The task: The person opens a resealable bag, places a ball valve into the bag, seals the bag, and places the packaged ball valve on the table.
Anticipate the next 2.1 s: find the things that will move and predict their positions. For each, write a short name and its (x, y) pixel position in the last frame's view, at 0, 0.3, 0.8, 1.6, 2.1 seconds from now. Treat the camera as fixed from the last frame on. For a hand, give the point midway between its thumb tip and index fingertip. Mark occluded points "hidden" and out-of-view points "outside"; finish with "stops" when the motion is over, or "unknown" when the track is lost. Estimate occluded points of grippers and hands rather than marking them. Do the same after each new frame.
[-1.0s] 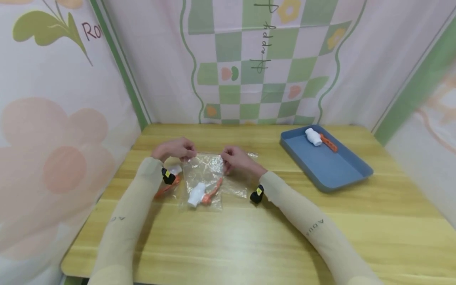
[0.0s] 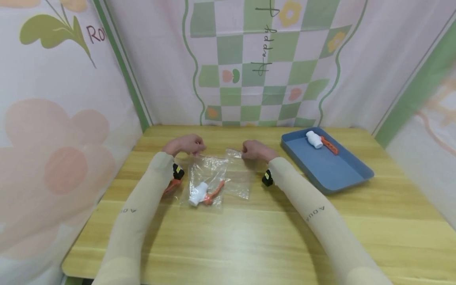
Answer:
clear resealable bag: (240, 174) (241, 175) (246, 170) (259, 157) (255, 149)
left hand: (213, 150) (217, 147) (235, 148) (265, 145) (268, 140)
right hand: (253, 156) (257, 156) (265, 147) (271, 138) (267, 137)

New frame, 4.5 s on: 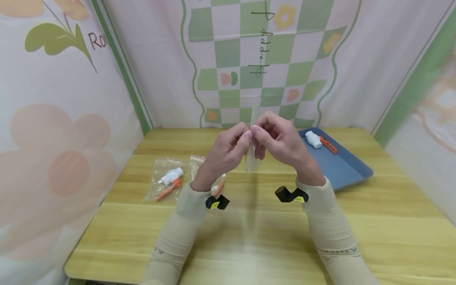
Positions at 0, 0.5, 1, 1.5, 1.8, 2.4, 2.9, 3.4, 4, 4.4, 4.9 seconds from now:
clear resealable bag: (252, 142) (253, 140) (253, 139) (253, 139) (253, 140) (257, 135) (251, 131) (243, 130) (244, 135) (246, 145) (252, 138)
left hand: (258, 140) (259, 139) (258, 138) (258, 138) (255, 141) (246, 135) (236, 130) (226, 129) (237, 143) (241, 147) (261, 139)
right hand: (264, 134) (265, 136) (265, 136) (266, 137) (267, 139) (274, 132) (283, 125) (278, 123) (271, 129) (271, 129) (269, 126)

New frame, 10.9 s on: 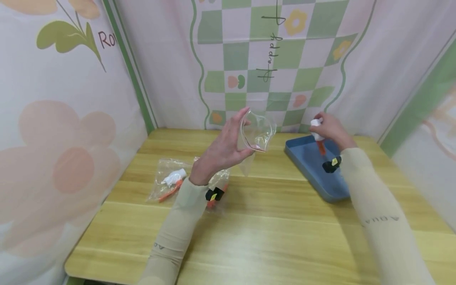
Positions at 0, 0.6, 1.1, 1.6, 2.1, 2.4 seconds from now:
white ball valve with orange handle: (318, 133) (325, 108) (320, 101) (310, 100) (293, 101) (277, 108)
right hand: (322, 124) (333, 96) (327, 91) (321, 88) (309, 90) (294, 96)

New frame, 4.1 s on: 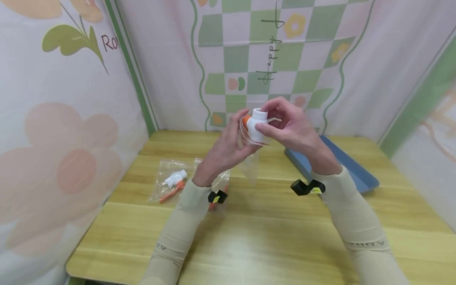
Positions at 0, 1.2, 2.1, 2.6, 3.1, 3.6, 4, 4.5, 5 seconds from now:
clear resealable bag: (254, 146) (256, 148) (262, 152) (265, 151) (268, 152) (269, 151) (266, 149) (262, 150) (258, 150)
white ball valve with orange handle: (256, 127) (254, 132) (257, 139) (257, 140) (265, 156) (262, 155) (267, 162) (253, 170) (247, 171)
left hand: (264, 129) (268, 129) (269, 124) (268, 123) (264, 123) (257, 121) (257, 131) (256, 128) (256, 127)
right hand: (270, 119) (279, 140) (291, 125) (294, 121) (298, 119) (307, 121) (307, 125) (302, 131) (295, 142)

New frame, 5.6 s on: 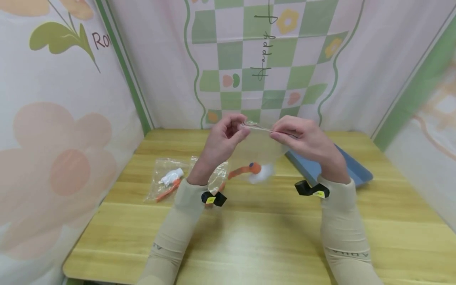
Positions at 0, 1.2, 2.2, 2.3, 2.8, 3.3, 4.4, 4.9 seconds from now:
clear resealable bag: (258, 154) (252, 152) (254, 152) (251, 152) (258, 157) (258, 159) (260, 165) (262, 165)
white ball valve with orange handle: (258, 172) (242, 173) (240, 173) (234, 173) (252, 176) (252, 179) (254, 186) (258, 187)
left hand: (257, 127) (252, 125) (255, 127) (255, 127) (263, 132) (268, 134) (271, 142) (273, 144)
right hand: (281, 139) (289, 145) (304, 129) (300, 130) (276, 138) (274, 140) (276, 147) (277, 147)

